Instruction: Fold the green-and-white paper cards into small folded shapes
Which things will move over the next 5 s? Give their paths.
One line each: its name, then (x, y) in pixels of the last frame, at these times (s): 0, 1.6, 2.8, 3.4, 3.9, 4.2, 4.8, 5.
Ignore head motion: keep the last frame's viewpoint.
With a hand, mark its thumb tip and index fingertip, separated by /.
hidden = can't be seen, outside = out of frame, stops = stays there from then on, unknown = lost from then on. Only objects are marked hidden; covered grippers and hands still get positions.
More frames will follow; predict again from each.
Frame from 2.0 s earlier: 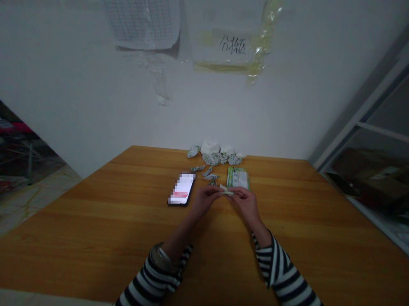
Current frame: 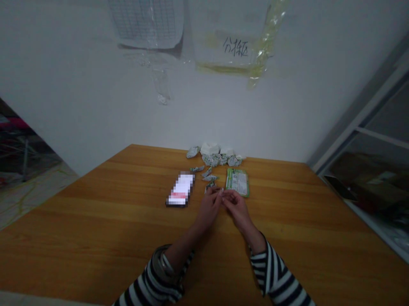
right hand: (223, 199)/(224, 194) (227, 197)/(224, 192) (228, 199)/(226, 188) (230, 194)/(226, 195) stops

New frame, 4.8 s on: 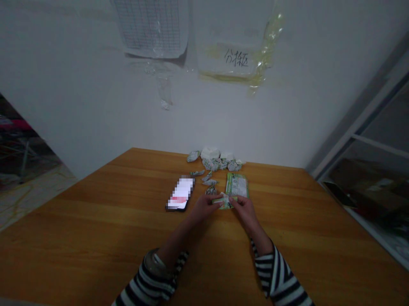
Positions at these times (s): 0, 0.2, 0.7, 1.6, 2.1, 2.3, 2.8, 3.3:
left hand: (224, 204)/(225, 196) (224, 204)/(224, 196) (224, 204)/(224, 195) (220, 196)/(221, 190) (223, 204)/(224, 194) (222, 199)/(225, 193) (221, 200)/(224, 195) (223, 202)/(225, 194)
right hand: (230, 198)/(227, 201) (230, 199)/(227, 202) (229, 198)/(227, 201) (228, 200)/(227, 192) (230, 198)/(228, 192) (229, 200)/(227, 190) (226, 203)/(225, 193) (227, 204)/(226, 193)

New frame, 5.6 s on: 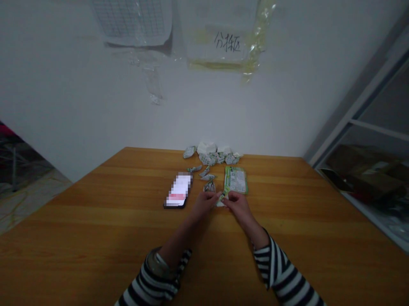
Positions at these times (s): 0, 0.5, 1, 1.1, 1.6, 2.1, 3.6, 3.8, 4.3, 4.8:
folded green-and-white paper card: (222, 199) (222, 198) (222, 197) (223, 200) (224, 201) (225, 200) (216, 198) (214, 196) (214, 195) (218, 197)
left hand: (224, 194)/(221, 205) (221, 194)/(223, 199) (220, 193)/(221, 195) (223, 194)/(224, 201) (226, 195)/(228, 199) (226, 196)/(230, 197) unknown
right hand: (221, 199)/(227, 203) (220, 197)/(223, 201) (222, 194)/(222, 198) (225, 193)/(225, 197) (227, 193)/(225, 192) (228, 193)/(226, 192) (214, 206)/(212, 201) (215, 204)/(214, 191) (217, 200)/(215, 198) (221, 198)/(222, 193)

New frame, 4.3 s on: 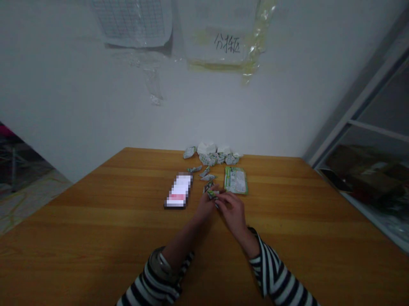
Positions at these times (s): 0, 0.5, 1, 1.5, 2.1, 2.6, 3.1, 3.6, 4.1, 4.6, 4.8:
folded green-and-white paper card: (213, 196) (218, 197) (221, 198) (220, 196) (220, 199) (221, 202) (223, 195) stops
left hand: (221, 199)/(220, 187) (223, 199)/(219, 187) (227, 201)/(230, 192) (225, 200)/(227, 190) (226, 205)/(228, 200) (228, 207)/(231, 204) unknown
right hand: (217, 200)/(214, 198) (221, 198)/(222, 193) (223, 197)/(223, 191) (226, 193)/(224, 190) (222, 200)/(224, 206) (221, 202)/(226, 207) (222, 200)/(223, 204) (224, 200)/(223, 204) (227, 200)/(221, 187) (229, 197)/(223, 194) (228, 197)/(223, 193)

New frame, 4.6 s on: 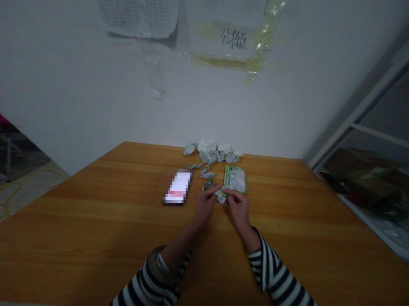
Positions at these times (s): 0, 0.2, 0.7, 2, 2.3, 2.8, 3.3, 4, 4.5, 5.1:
left hand: (219, 194)/(222, 185) (220, 193)/(222, 185) (221, 191)/(222, 184) (222, 192)/(223, 188) (222, 192)/(222, 188) (226, 194)/(225, 192) (223, 195)/(220, 191) (221, 192)/(222, 191) unknown
right hand: (228, 195)/(223, 192) (228, 195)/(222, 192) (224, 196)/(222, 189) (231, 192)/(225, 191) (225, 194)/(223, 184) (228, 194)/(225, 192) (225, 195)/(221, 189) (224, 193)/(224, 186) (226, 191)/(223, 191) (230, 189)/(229, 197)

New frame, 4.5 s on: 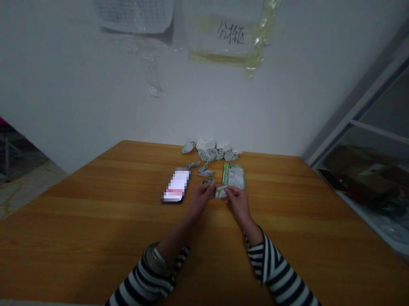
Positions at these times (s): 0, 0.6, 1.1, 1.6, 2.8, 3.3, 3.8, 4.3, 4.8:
folded green-and-white paper card: (221, 192) (222, 189) (223, 196) (223, 192) (220, 191) (219, 193) (223, 188) (212, 192) (223, 190)
right hand: (224, 189)/(221, 189) (229, 187)/(227, 194) (227, 194)/(223, 190) (226, 194)/(225, 189) (224, 188)/(223, 183) (221, 190)/(221, 187) (223, 193)/(222, 182) (214, 201)/(210, 188) (226, 189)/(223, 189)

